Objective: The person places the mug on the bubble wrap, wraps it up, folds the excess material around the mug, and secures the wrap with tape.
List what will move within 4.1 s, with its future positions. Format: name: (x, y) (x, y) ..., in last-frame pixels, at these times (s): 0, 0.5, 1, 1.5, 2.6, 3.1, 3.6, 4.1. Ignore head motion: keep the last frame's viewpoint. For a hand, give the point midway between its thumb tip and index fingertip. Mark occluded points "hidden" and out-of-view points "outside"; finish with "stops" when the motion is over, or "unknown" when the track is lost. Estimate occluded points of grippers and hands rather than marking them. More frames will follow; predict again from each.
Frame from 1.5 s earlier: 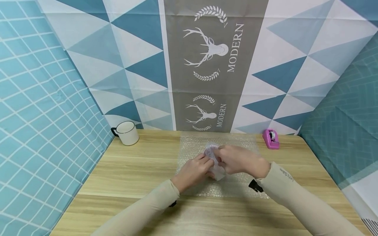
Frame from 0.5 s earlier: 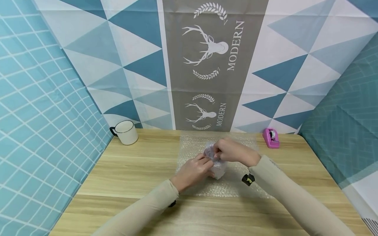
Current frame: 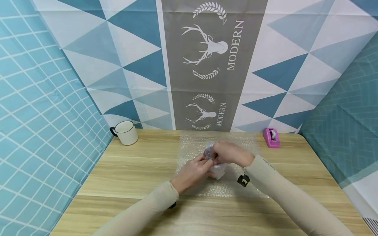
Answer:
left hand: (211, 172) (213, 171) (213, 172) (212, 169) (211, 167) (202, 163) (192, 182) (192, 185)
right hand: (213, 163) (214, 163) (212, 155) (215, 168) (214, 173) (220, 164) (219, 167) (214, 169)

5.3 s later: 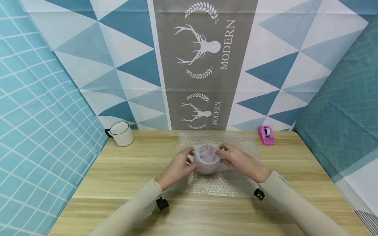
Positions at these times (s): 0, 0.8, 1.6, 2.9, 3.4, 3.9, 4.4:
mug wrapped in bubble wrap: (206, 159) (203, 158) (206, 166) stops
left hand: (194, 159) (196, 155) (201, 166) (198, 166) (192, 165) (203, 168) (208, 165)
right hand: (215, 158) (209, 167) (211, 164) (209, 160) stops

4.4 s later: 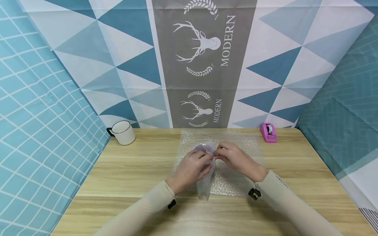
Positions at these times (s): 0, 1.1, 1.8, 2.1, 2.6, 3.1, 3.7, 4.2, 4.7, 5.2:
right hand: (211, 158) (257, 146) (274, 137) (276, 133) (268, 132) (272, 136) stops

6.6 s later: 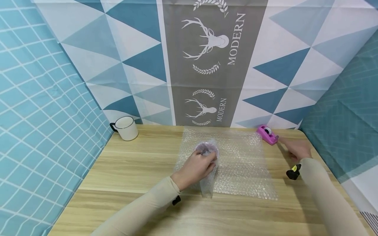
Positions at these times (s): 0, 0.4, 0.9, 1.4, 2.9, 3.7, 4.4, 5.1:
right hand: (283, 145) (281, 146) (285, 149) (264, 144) (221, 171) (220, 172) (219, 169) (217, 165)

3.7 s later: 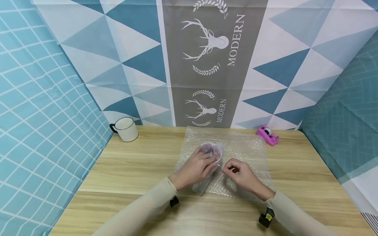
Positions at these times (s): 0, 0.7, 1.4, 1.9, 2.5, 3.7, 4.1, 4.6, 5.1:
left hand: (215, 162) (213, 163) (214, 163) (212, 163) (212, 164) (214, 156) (204, 159) (206, 160) (209, 158)
right hand: (220, 173) (220, 170) (218, 166) (218, 161) (219, 161) (213, 157) (231, 157) (248, 160) (253, 158)

